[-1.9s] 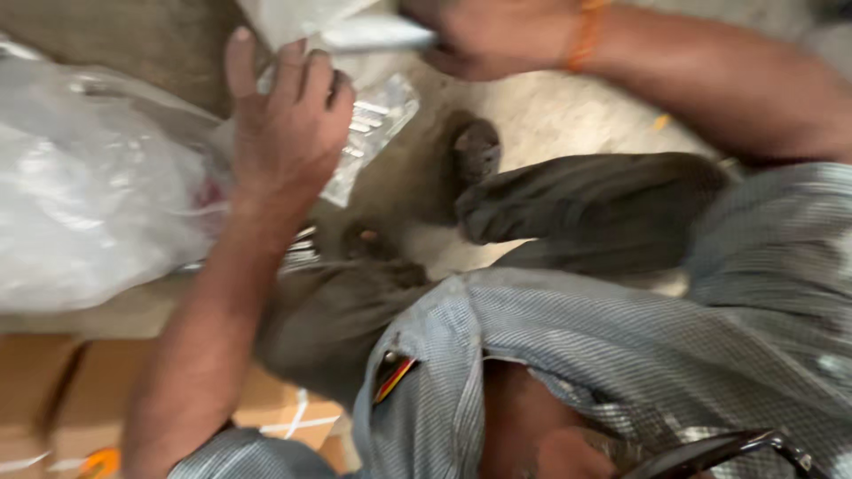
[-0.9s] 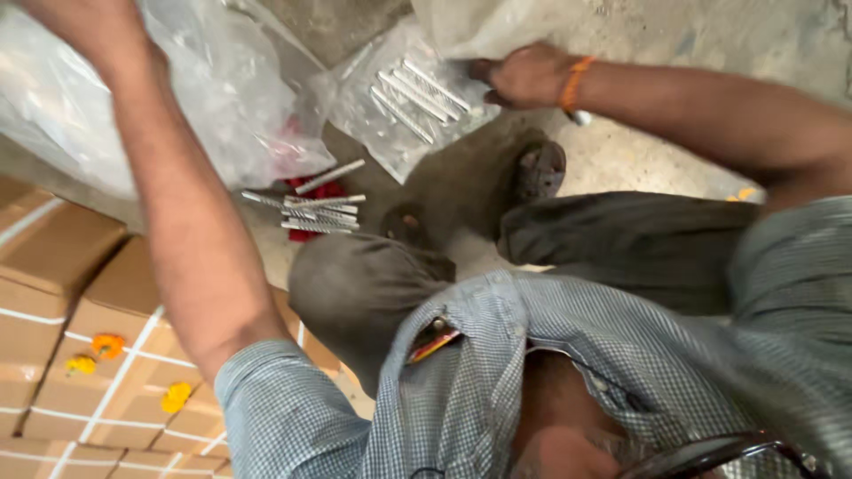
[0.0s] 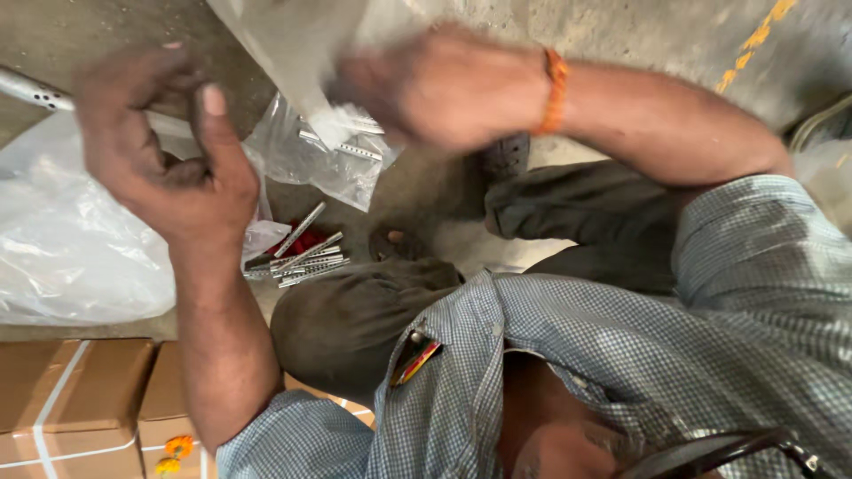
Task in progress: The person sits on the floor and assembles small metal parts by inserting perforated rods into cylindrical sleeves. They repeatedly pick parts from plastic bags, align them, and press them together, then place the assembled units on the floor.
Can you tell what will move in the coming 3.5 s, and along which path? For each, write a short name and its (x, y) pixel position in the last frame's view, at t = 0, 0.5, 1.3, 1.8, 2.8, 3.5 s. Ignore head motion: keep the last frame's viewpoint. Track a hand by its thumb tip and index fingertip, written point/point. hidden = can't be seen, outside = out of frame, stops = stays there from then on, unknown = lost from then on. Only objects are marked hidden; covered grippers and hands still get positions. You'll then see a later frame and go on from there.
frosted plastic tool bag: (304, 47) (324, 20) outside stops
hollow steel sleeve punch: hidden hidden (337, 86) (345, 95) (380, 125) (375, 141)
perforated metal tube: hidden hidden (465, 11) (452, 71) (445, 113) (436, 122)
left hand: (209, 83)/(185, 51) (237, 260)/(217, 255) (293, 105)/(279, 67) (313, 114)/(287, 72) (367, 139)/(361, 101) (369, 156)/(361, 122)

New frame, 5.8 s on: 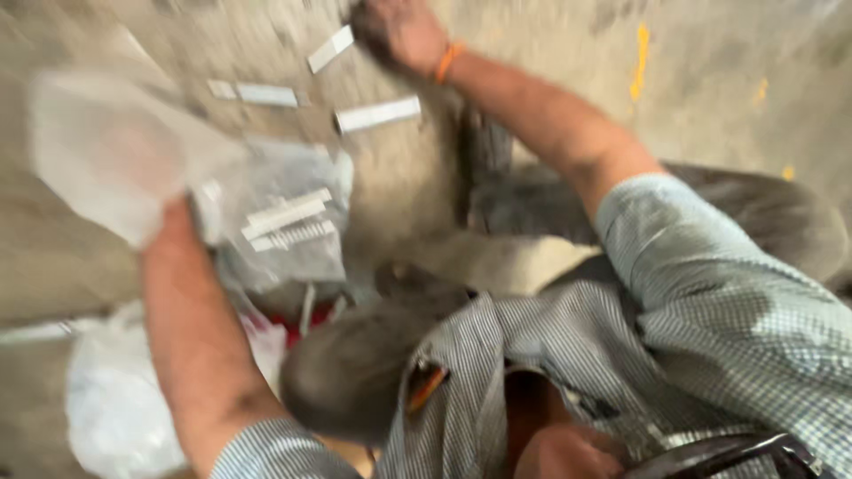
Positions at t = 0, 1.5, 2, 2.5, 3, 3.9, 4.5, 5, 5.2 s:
frosted plastic tool bag: (120, 149) (111, 191) stops
hollow steel sleeve punch: hidden (324, 85) (322, 87) (320, 89) (320, 83) (320, 90) (319, 86) (319, 86) (306, 68)
perforated metal tube: (333, 48) (359, 57) (354, 61) (352, 61) (351, 60) (350, 68) (352, 64) stops
left hand: (149, 123)/(135, 106) (329, 98)/(314, 74) (325, 96)/(309, 79) (323, 97)/(311, 80) (324, 91)/(309, 74) (319, 90)/(314, 80) (324, 96)/(315, 74) (328, 91)/(313, 70) (309, 60)/(305, 48)
right hand: (368, 33)/(357, 19) (366, 70)/(357, 51) (360, 75)/(352, 55) (358, 77)/(350, 57) (359, 73)/(353, 58) (354, 83)/(348, 70) (353, 80)/(346, 65) stops

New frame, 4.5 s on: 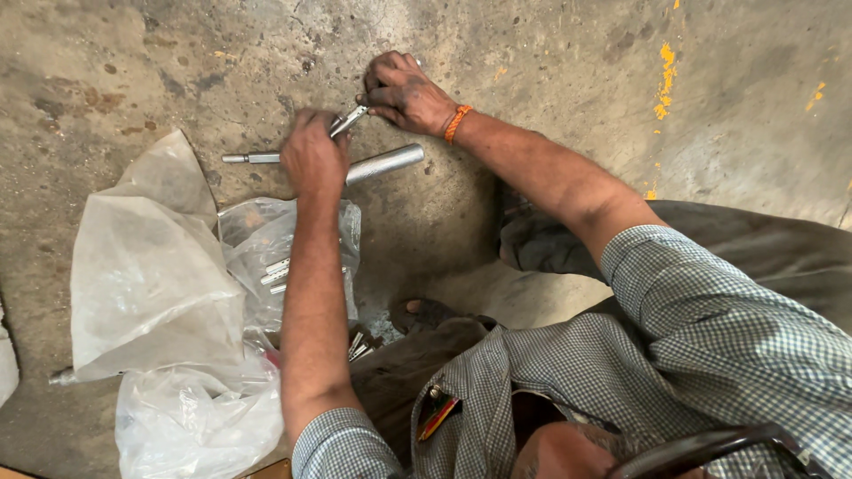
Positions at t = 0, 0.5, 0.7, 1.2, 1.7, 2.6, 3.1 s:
thick steel cylinder: (382, 162) (382, 162) (382, 162) (382, 162) (382, 162) (428, 142) (439, 115)
hollow steel sleeve punch: (337, 128) (336, 129) (323, 117) (329, 104) (337, 106) (372, 108) (383, 101)
perforated metal tube: (365, 109) (366, 106) (364, 105) (370, 100) (372, 103) (403, 73) (403, 73)
left hand: (342, 137)/(333, 118) (345, 131)/(330, 114) (326, 109)/(321, 99) (344, 103)/(339, 91) (348, 108)/(349, 97) (370, 109)/(369, 90) (376, 112)/(377, 88)
right hand: (368, 119)/(362, 105) (369, 117)/(363, 103) (369, 116)/(360, 101) (369, 113)/(370, 102) (372, 117)/(372, 104) (423, 155)/(434, 126) (423, 143)/(445, 99)

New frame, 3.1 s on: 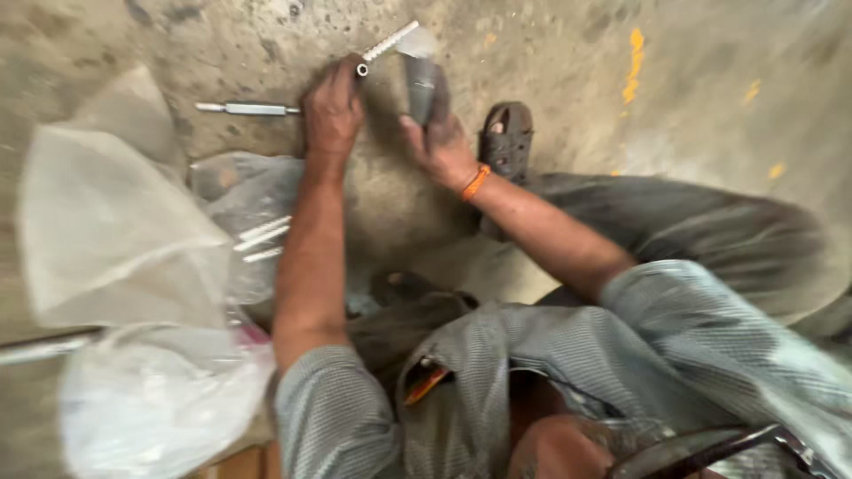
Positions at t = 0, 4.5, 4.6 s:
thick steel cylinder: (421, 88) (399, 101) (399, 101)
hollow steel sleeve punch: (361, 72) hidden outside
hexagonal steel plug gauge: hidden (165, 416) (145, 426)
left hand: (353, 83)/(355, 57) (137, 430)/(125, 405) (113, 441)/(88, 419)

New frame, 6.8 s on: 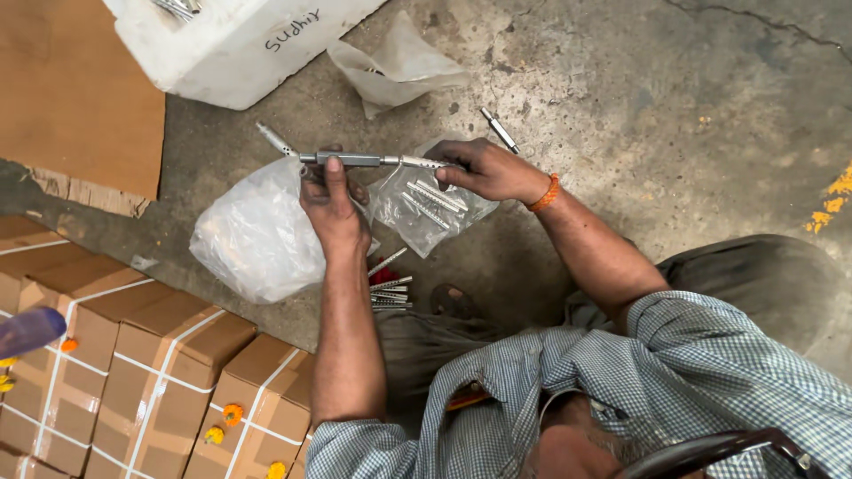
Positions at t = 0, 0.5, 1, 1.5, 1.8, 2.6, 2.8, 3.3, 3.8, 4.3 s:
hollow steel sleeve punch: (313, 174) (333, 176) (335, 178) (199, 237) (206, 231) (249, 177) (272, 175) (475, 169) (454, 188) (433, 206)
perforated metal tube: (423, 162) (432, 171) (434, 174) (419, 174) (358, 144) hidden hidden hidden hidden hidden
hexagonal steel plug gauge: (347, 160) (367, 165) (372, 166) (223, 199) (229, 193) (273, 152) (302, 156) (530, 183) (495, 205) (477, 179)
left hand: (333, 160)/(335, 156) (357, 162)/(352, 163) (367, 161)/(359, 166) (204, 198)/(220, 192) (208, 207)/(224, 194) (251, 150)/(266, 150) (286, 152)/(296, 151) (490, 168)/(489, 175) (421, 224)/(424, 215) (435, 201)/(442, 189)
right hand: (438, 176)/(427, 164) (442, 187)/(443, 172) (448, 184)/(444, 179) (424, 182)/(424, 185) (358, 162)/(349, 143) (441, 160)/(435, 137) (436, 150)/(431, 127) (528, 196)/(510, 164) (502, 221)/(493, 198) (489, 195)/(479, 194)

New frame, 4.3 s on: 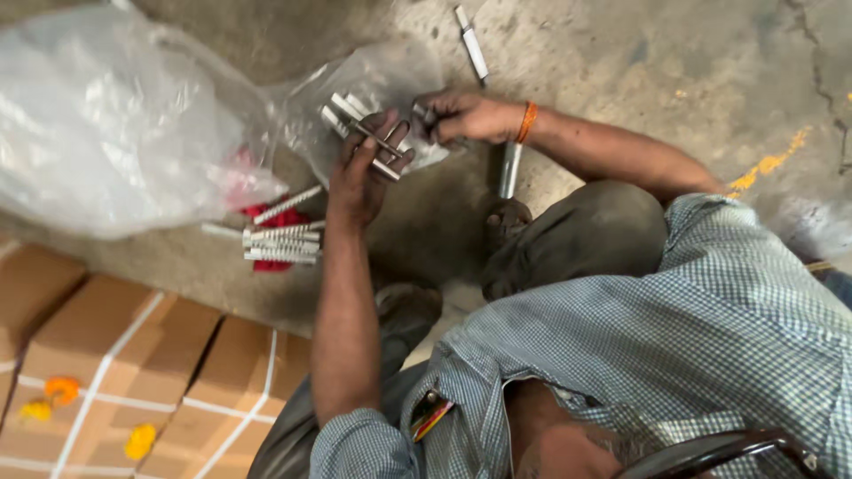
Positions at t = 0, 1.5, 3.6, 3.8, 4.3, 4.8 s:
hollow steel sleeve punch: (362, 144) outside hidden hidden (445, 66) (369, 104)
hexagonal steel plug gauge: (426, 114) (466, 21) hidden hidden (485, 58) (449, 109)
thin dark metal pin tool: (381, 136) hidden hidden hidden (434, 8) hidden
left hand: (367, 140)/(376, 119) outside unknown
right hand: (437, 141)/(425, 136) (452, 38)/outside (440, 103)/(447, 91) (450, 88)/(458, 75) (449, 70)/(445, 69) (456, 102)/(459, 97)

